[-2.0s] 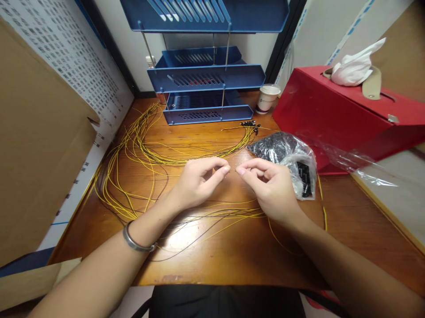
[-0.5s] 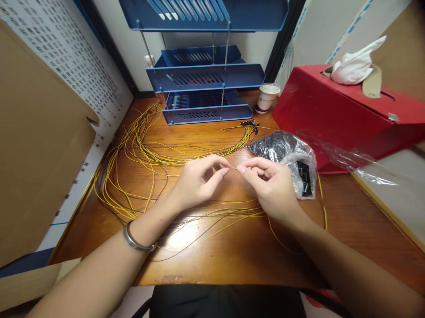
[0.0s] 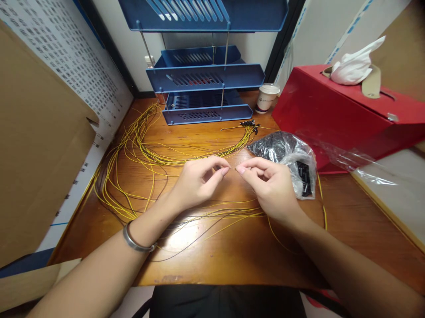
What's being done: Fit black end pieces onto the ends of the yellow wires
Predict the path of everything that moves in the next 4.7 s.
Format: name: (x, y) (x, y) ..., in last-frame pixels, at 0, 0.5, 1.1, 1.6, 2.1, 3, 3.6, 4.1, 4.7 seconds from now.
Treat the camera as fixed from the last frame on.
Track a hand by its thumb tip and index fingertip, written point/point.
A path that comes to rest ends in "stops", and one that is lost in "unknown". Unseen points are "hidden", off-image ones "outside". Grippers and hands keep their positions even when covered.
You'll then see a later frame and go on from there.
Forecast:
small black end piece: hidden hidden (225, 179) (223, 166) (221, 163) (222, 175) (226, 163) (230, 166) (230, 167)
left hand: (227, 171)/(229, 172) (226, 170)/(228, 173) (227, 169)/(226, 175) (225, 161)/(223, 161) (228, 166)/(227, 166) (224, 167)/(231, 165) (226, 167)/(227, 163) (228, 167)/(229, 166) (229, 169)/(229, 168)

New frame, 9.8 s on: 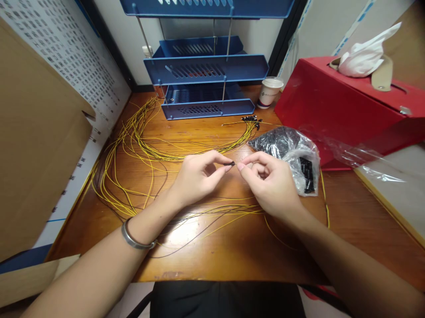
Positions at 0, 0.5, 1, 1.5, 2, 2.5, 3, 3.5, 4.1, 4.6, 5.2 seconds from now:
left hand: (229, 167)/(231, 166) (230, 170)/(232, 169) (227, 167)/(228, 165) (227, 168)/(230, 168) (228, 169)/(231, 170) (228, 168)/(229, 169) (231, 169)/(226, 168) (231, 171)/(225, 172) (233, 171)/(226, 172) (228, 166)/(225, 166) (230, 168)/(228, 166)

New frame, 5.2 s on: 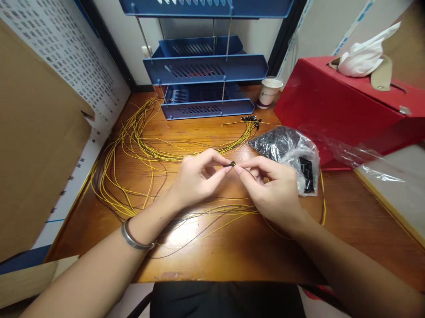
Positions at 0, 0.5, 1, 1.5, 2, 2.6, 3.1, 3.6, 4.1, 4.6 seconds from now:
left hand: (230, 168)/(228, 166) (231, 166)/(232, 165) (226, 156)/(232, 162) (231, 167)/(232, 163) (230, 167)/(234, 166) (229, 164)/(231, 161) (230, 167)/(233, 164) (229, 165)/(232, 163) stops

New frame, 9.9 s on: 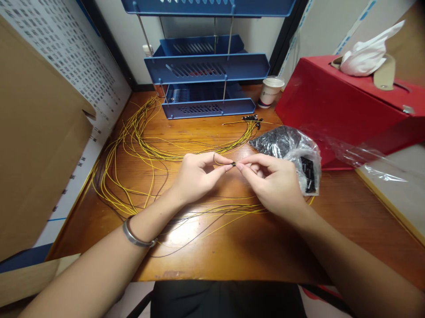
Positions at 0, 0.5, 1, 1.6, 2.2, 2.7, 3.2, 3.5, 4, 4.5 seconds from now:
right hand: (240, 166)/(237, 169) (245, 160)/(241, 161) (244, 162)/(239, 166) (244, 162)/(240, 164) (242, 164)/(238, 166) stops

